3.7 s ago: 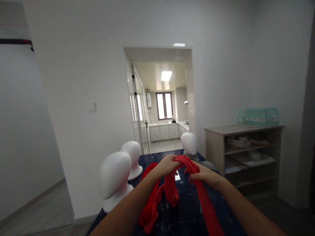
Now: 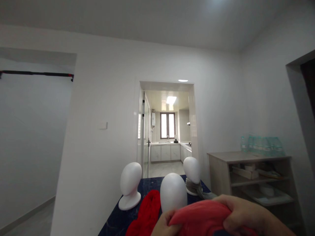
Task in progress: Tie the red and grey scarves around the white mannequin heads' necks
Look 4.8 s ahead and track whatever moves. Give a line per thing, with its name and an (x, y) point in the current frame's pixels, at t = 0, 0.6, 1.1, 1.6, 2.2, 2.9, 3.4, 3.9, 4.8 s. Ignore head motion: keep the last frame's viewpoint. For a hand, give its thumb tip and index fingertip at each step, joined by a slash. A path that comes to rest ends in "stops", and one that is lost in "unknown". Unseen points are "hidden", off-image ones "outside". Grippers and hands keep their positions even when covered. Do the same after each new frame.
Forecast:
light red scarf: (199, 218) (191, 170) (199, 194) outside outside outside outside outside outside
right hand: (228, 232)/(210, 220) (205, 171)/(205, 176) (193, 180)/(195, 183) unknown

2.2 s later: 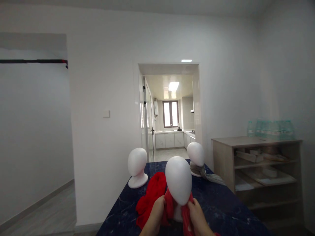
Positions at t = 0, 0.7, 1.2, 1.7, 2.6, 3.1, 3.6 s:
light red scarf: (185, 213) (175, 217) (172, 218) (171, 220) (171, 211) (174, 212) (176, 209)
left hand: (169, 199)/(172, 198) (177, 204)/(177, 206) (176, 211)/(179, 205) (171, 208)/(174, 208) (171, 211)/(174, 208) (174, 211)/(175, 210) (171, 213)/(176, 208)
right hand: (185, 197)/(186, 201) (177, 205)/(178, 205) (174, 207)/(175, 208) (171, 200)/(172, 196) (176, 214)/(178, 198) (181, 214)/(178, 198) (183, 212)/(179, 207)

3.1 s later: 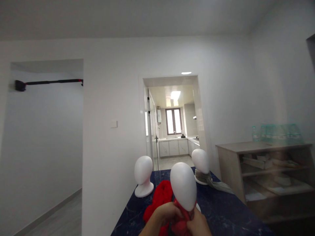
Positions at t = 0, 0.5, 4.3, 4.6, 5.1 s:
light red scarf: (182, 222) (184, 219) (192, 218) (195, 219) (260, 213)
white mannequin head: (184, 191) (184, 191) (185, 191) (189, 190) (251, 182)
left hand: (182, 221)/(183, 219) (179, 222)/(184, 217) (187, 225)/(181, 213) (190, 209)/(184, 196) (241, 210)/(235, 186)
right hand: (189, 224)/(185, 207) (191, 222)/(187, 217) (192, 214)/(189, 199) (192, 213)/(193, 198) (250, 201)/(254, 187)

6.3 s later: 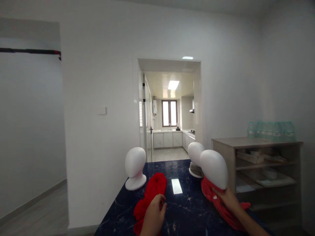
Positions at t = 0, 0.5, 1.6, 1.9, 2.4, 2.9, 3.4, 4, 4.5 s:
light red scarf: (219, 202) (228, 208) stops
deep red scarf: (151, 195) (154, 199) (179, 193) (183, 195) (179, 197) (177, 200) (180, 197) (180, 198) (179, 199)
left hand: (164, 204)/(166, 201) (152, 212)/(153, 206) (160, 196)/(160, 196) (167, 199)/(171, 194) (165, 197)/(167, 193) (164, 194)/(171, 196) (174, 216)/(176, 196) (168, 200)/(172, 198) (164, 200)/(164, 195)

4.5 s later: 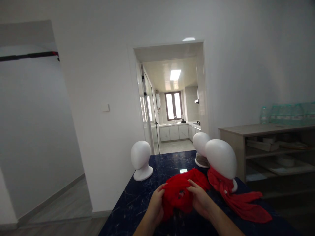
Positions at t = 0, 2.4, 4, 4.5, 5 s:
deep red scarf: (182, 189) (202, 184) (182, 186) (214, 192) (248, 206)
white mannequin head: (141, 160) (141, 160) (141, 158) (179, 185) outside
left hand: (169, 189)/(169, 184) (166, 165)/(170, 161) (146, 168)/(140, 166) (177, 196)/(167, 185) (190, 205)/(176, 192)
right hand: (186, 188)/(185, 184) (234, 193)/(230, 190) (183, 186)/(181, 193) (213, 169)/(209, 174) (221, 166)/(215, 170)

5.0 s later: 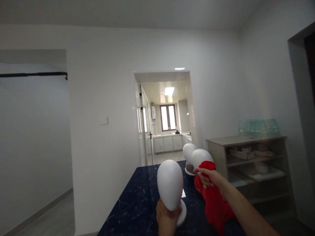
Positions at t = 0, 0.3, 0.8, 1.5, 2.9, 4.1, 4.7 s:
deep red scarf: (214, 197) (216, 199) (176, 197) (177, 193) (186, 171) (181, 216) (175, 218)
left hand: (178, 207)/(166, 196) (162, 222)/(152, 200) (165, 184)/(174, 185) (159, 175)/(157, 186) (144, 166)/(143, 169) (164, 213)/(167, 206) (172, 212)/(171, 206)
right hand: (198, 169)/(194, 172) (198, 179)/(197, 184) (172, 193)/(175, 197) (177, 197)/(172, 196) (185, 171)/(186, 171) (180, 206)/(181, 205) (175, 205)/(177, 211)

